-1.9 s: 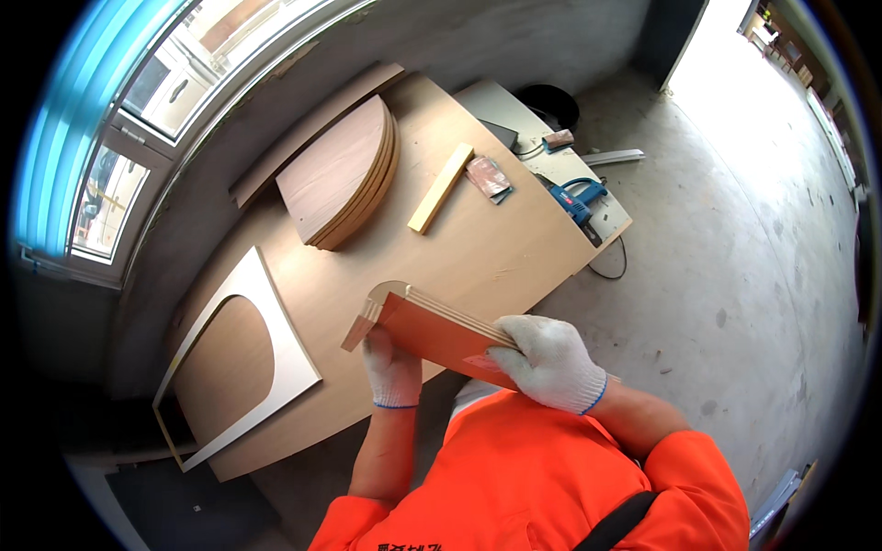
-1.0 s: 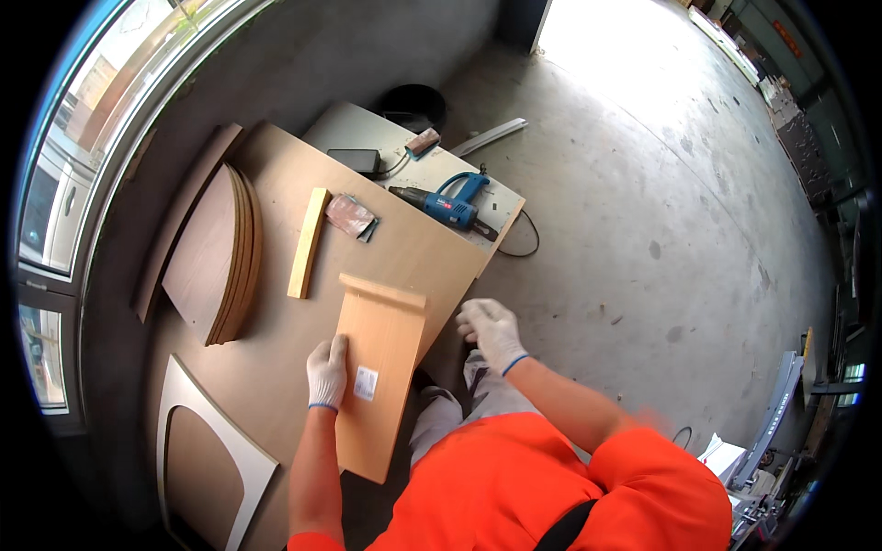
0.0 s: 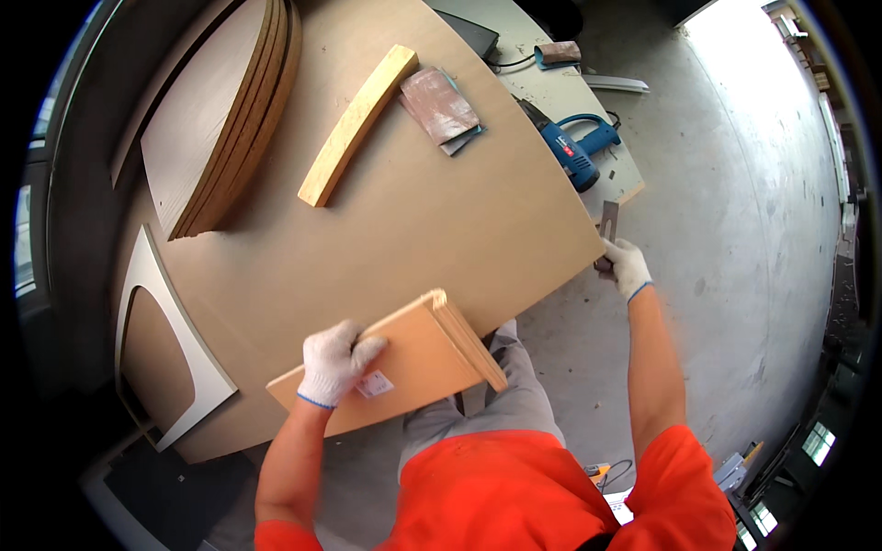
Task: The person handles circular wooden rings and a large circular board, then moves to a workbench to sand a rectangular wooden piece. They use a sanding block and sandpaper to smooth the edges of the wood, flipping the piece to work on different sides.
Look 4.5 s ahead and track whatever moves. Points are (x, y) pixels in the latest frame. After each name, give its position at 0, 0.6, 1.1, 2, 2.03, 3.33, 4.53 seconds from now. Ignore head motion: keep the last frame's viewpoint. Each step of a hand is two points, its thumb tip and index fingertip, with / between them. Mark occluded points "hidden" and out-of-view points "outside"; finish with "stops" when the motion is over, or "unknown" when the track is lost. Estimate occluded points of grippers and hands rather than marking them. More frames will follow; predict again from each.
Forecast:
wooden panel with curved lip: (393, 361) (389, 339) (382, 340) (383, 337) (382, 338) (374, 337) (374, 337)
slotted metal plane blade: (606, 231) (482, 407) (476, 373) (470, 362) (470, 361) (426, 307) (431, 331)
left hand: (380, 335)/(358, 345) (397, 299)/(381, 276) (438, 317)/(398, 269) (428, 310)/(397, 271) (426, 310)/(397, 271) (422, 308)/(398, 273) (410, 296)/(393, 267)
right hand: (599, 242)/(599, 252) (488, 418)/(505, 383) (480, 386)/(491, 353) (478, 377)/(484, 343) (478, 377)/(484, 343) (438, 329)/(446, 293) (439, 349)/(451, 309)

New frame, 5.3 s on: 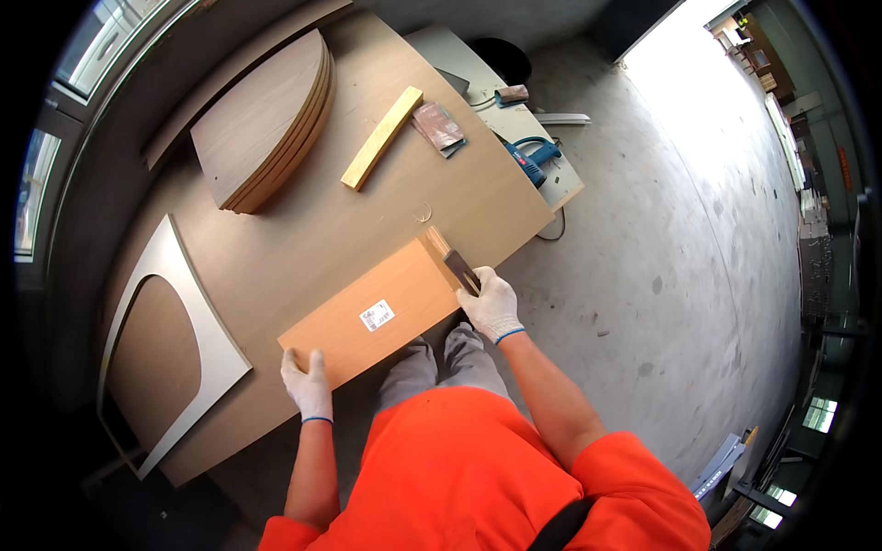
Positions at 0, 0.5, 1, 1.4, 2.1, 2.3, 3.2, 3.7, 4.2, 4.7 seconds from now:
wooden panel with curved lip: (375, 311) (359, 319) (507, 292) (499, 290) (488, 281) (479, 281) (469, 277) (474, 276) (474, 279) (489, 295)
slotted metal plane blade: (463, 273) (473, 273) (504, 307) (494, 298) (483, 280) (480, 276) (472, 265) (461, 241) (453, 238) (472, 265)
left hand: (305, 351)/(283, 347) (282, 327)/(275, 249) (456, 218)/(453, 206) (392, 196)/(448, 213) (365, 184)/(438, 218) (353, 177)/(428, 211) (351, 178)/(416, 210) (355, 176)/(421, 207) (359, 183)/(424, 217) (390, 213)/(439, 234)
right hand: (464, 288)/(474, 276) (454, 294)/(459, 289) (494, 326)/(505, 300) (488, 320)/(496, 297) (480, 302)/(487, 279) (477, 298)/(484, 275) (471, 284)/(475, 262) (461, 260)/(468, 237) (451, 253)/(457, 232) (471, 283)/(476, 260)

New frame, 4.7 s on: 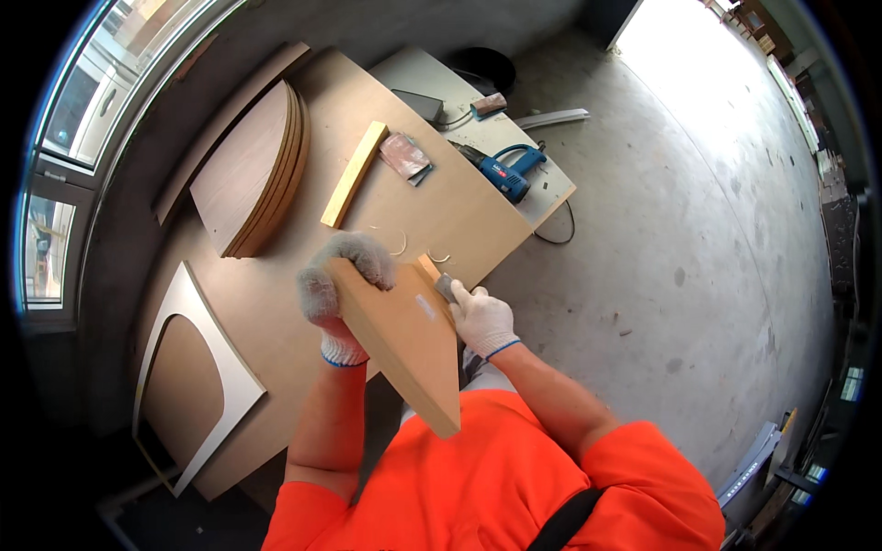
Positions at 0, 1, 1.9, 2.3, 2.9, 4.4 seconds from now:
wooden panel with curved lip: (405, 331) (382, 333) (354, 344) (342, 346) (359, 348) (350, 355)
slotted metal plane blade: (446, 288) (444, 264) (452, 236) (452, 236) (452, 236) (462, 311)
left hand: (297, 274)/(364, 276) (262, 313)/(330, 302) (233, 331)/(279, 328) (276, 389)/(276, 370) (296, 389)/(288, 378) (432, 319)/(400, 304)
right hand: (452, 304)/(456, 281) (438, 273)/(456, 255) (432, 277)/(451, 270) (442, 297)/(458, 288) (447, 304)/(453, 290) (479, 317)/(469, 289)

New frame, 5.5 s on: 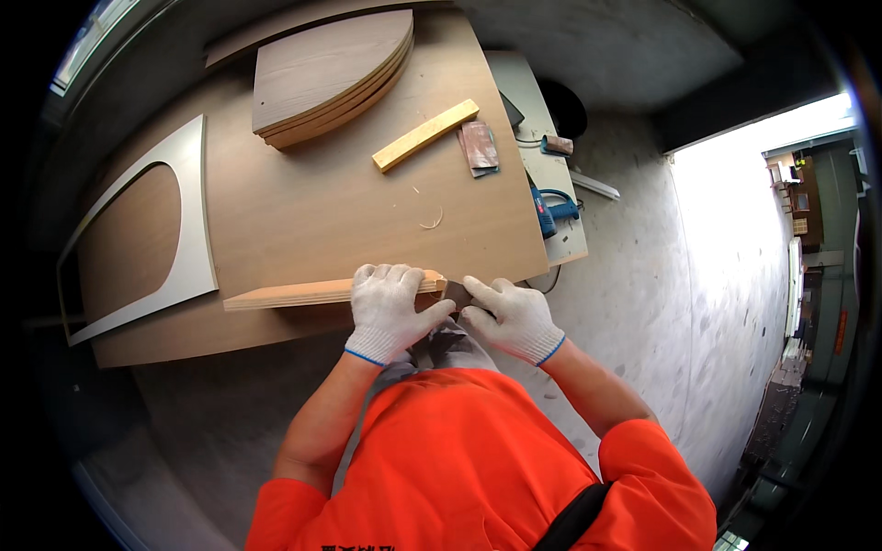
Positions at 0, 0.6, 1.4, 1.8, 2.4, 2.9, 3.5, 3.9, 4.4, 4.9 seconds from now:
slotted metal plane blade: (463, 298) (478, 277) (501, 246) (490, 242) (478, 238) (478, 342) (467, 341) (475, 337) (474, 312) (476, 309)
folded reddish sandpaper: (478, 147) (478, 147) (482, 157) (490, 256) (420, 201) stops
left hand: (447, 303)/(420, 283) (437, 289)/(420, 283) (422, 279)/(415, 280) (421, 295)/(416, 279) (421, 292)/(414, 278) (458, 325)/(438, 272) (450, 318)/(439, 278) (453, 318)/(440, 278) stops
right hand: (472, 310)/(472, 279) (476, 290)/(481, 265) (482, 162)/(496, 160) (491, 268)/(475, 252) (479, 247)/(492, 228) (470, 327)/(468, 331) (459, 324)/(452, 314) (464, 323)/(456, 316) (466, 311)/(466, 306) (469, 304)/(456, 289)

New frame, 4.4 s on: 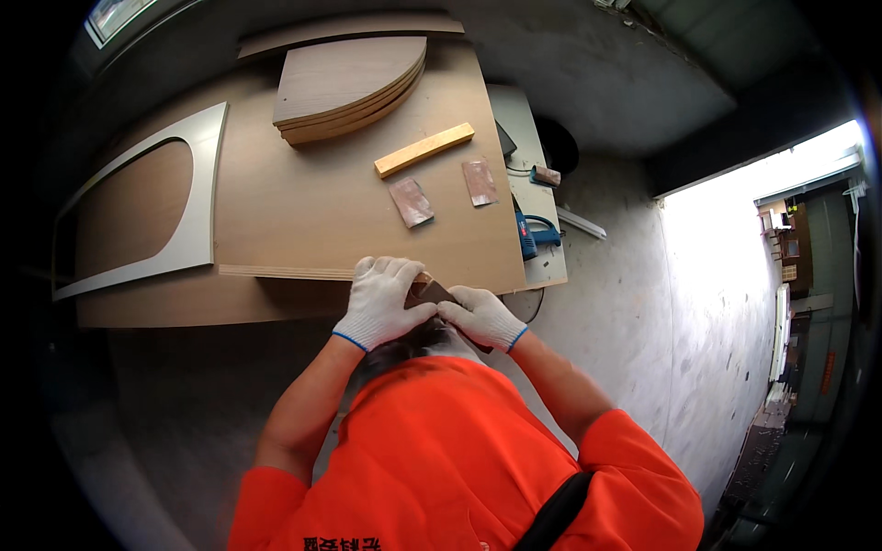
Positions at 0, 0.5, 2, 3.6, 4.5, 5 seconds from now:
wooden panel with curved lip: (331, 278) (331, 281) (324, 277) (304, 293) stops
slotted metal plane blade: (449, 309) (452, 305) hidden (473, 240) stops
folded reddish sandpaper: (411, 201) (411, 201) (420, 205) (397, 287) (385, 279) (394, 286)
left hand: (429, 308)/(419, 271) (432, 306)/(416, 270) (388, 292)/(378, 278) (381, 290)/(362, 283) stops
right hand: (443, 307)/(443, 305) (445, 299)/(436, 287) (417, 217)/(413, 208) (403, 278)/(412, 286) (398, 278)/(405, 278) (399, 278)/(404, 279)

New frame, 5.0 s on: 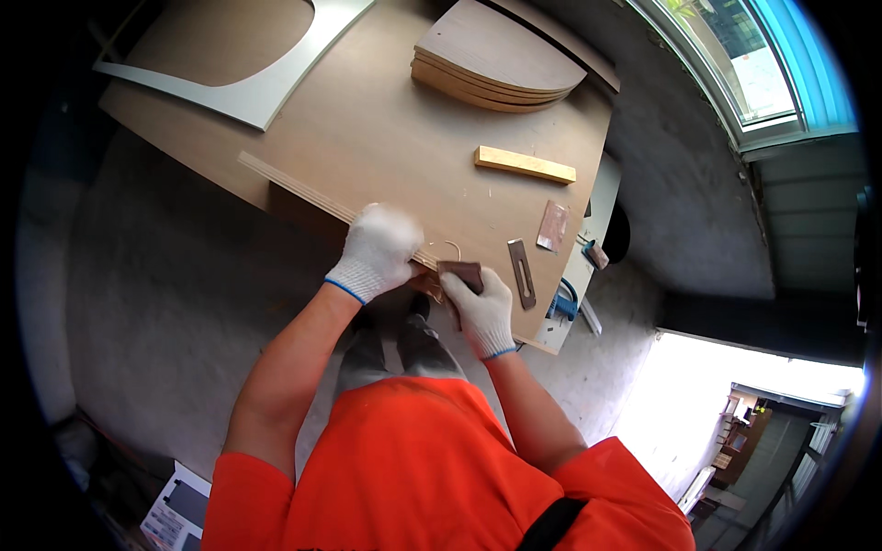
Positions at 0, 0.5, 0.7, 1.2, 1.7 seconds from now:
folded reddish sandpaper: (460, 278) (460, 287) (455, 272) (449, 259) (449, 258)

